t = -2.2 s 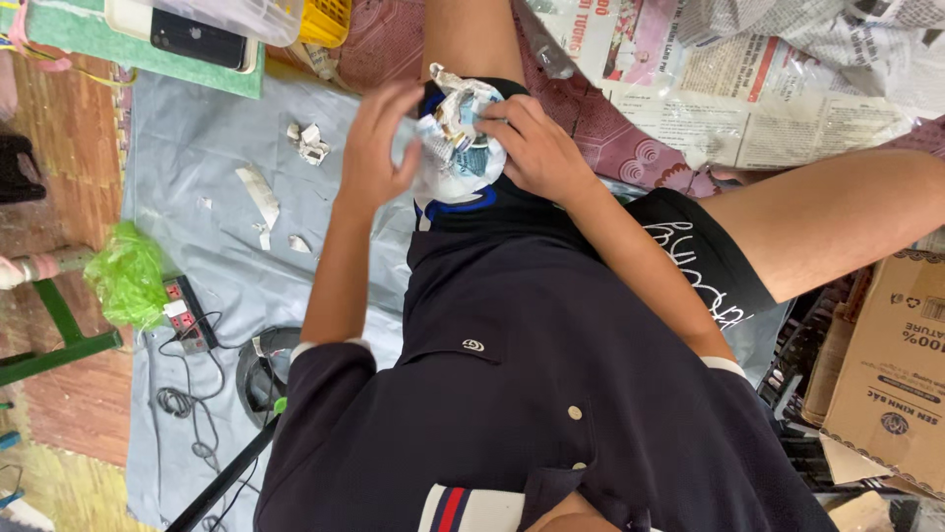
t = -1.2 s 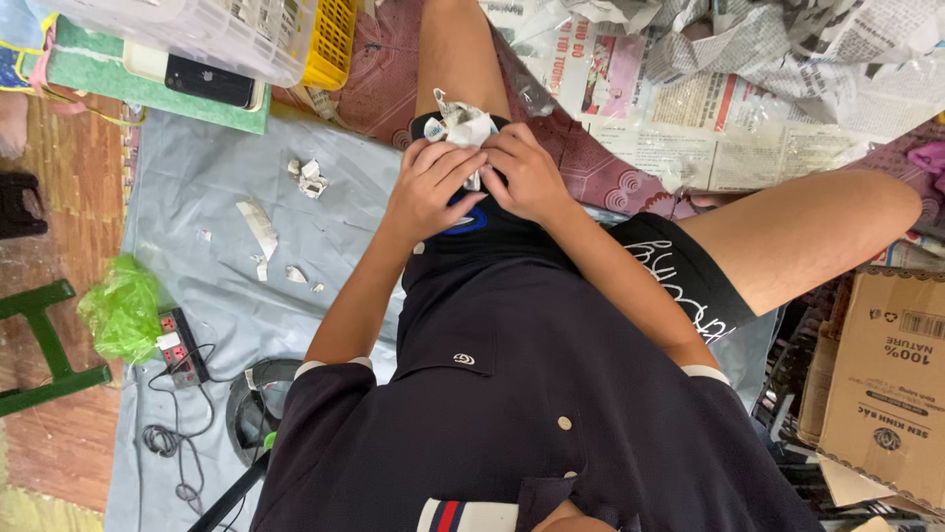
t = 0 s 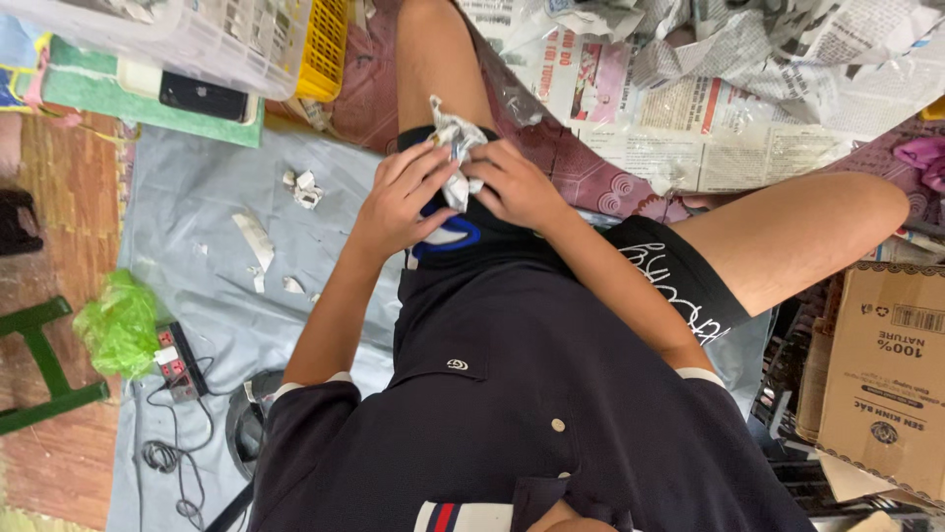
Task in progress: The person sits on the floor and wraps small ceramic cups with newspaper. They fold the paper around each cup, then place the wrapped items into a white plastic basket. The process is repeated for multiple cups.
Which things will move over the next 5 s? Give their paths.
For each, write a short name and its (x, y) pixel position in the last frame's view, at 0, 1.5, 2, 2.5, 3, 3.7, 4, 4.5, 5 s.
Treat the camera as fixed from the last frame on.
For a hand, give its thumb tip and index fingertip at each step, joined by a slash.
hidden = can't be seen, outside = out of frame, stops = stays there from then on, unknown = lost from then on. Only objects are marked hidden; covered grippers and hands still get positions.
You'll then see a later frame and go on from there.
small cup wrapped in newspaper: (456, 152) outside outside outside stops
left hand: (450, 214)/(454, 164) outside outside outside (491, 33)/(511, 18) outside outside outside outside
right hand: (474, 189)/(465, 171) (624, 114)/(666, 53) (601, 113)/(624, 52) (589, 122)/(595, 73) (566, 132)/(576, 83) (365, 193)/(323, 123) (360, 193)/(326, 127) (361, 199)/(328, 138) (361, 199)/(329, 154)

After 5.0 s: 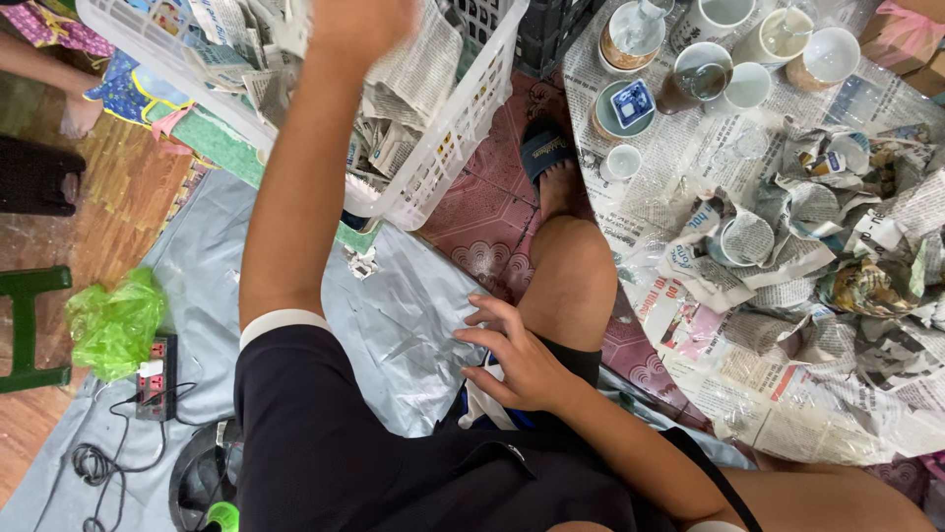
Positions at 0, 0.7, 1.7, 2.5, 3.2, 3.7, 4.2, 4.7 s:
newspaper sheet with colourful print: hidden hidden hidden (667, 353) (660, 391) (694, 364) (697, 360) (688, 360)
grey text newspaper piece: (413, 66) (396, 45) outside (425, 113) (425, 113) (425, 113) (425, 113) hidden
left hand: (421, 37)/(418, 33) (386, 127)/(375, 101) outside (631, 339)/(650, 320) (675, 397)/(683, 355) (672, 370)/(668, 320) (671, 369)/(669, 315) (661, 363)/(666, 334)
right hand: (464, 371)/(458, 334) (483, 373)/(477, 340) (564, 442)/(560, 438) (693, 400)/(698, 391) (615, 422)/(682, 392) (717, 402)/(714, 388) (743, 394)/(748, 377) (742, 389)/(789, 404)

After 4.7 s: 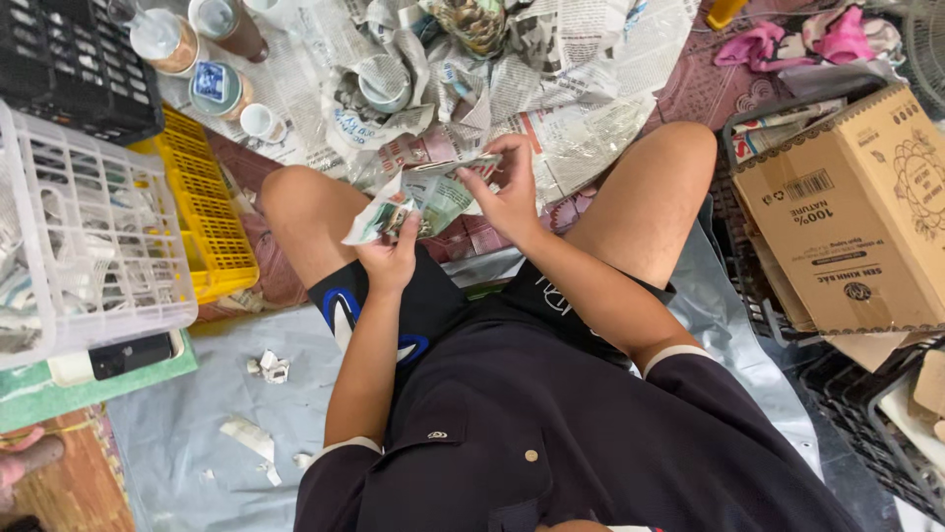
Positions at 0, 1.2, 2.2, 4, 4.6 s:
newspaper sheet with colourful print: (418, 195) (318, 274) (317, 273) (301, 241) (291, 315)
left hand: (414, 215)/(395, 196) (279, 320)/(233, 324) (390, 253)/(361, 212) (363, 238)/(361, 206) (382, 333)/(379, 322)
right hand: (463, 174)/(491, 149) (423, 245)/(417, 235) (412, 246)/(404, 215) unknown

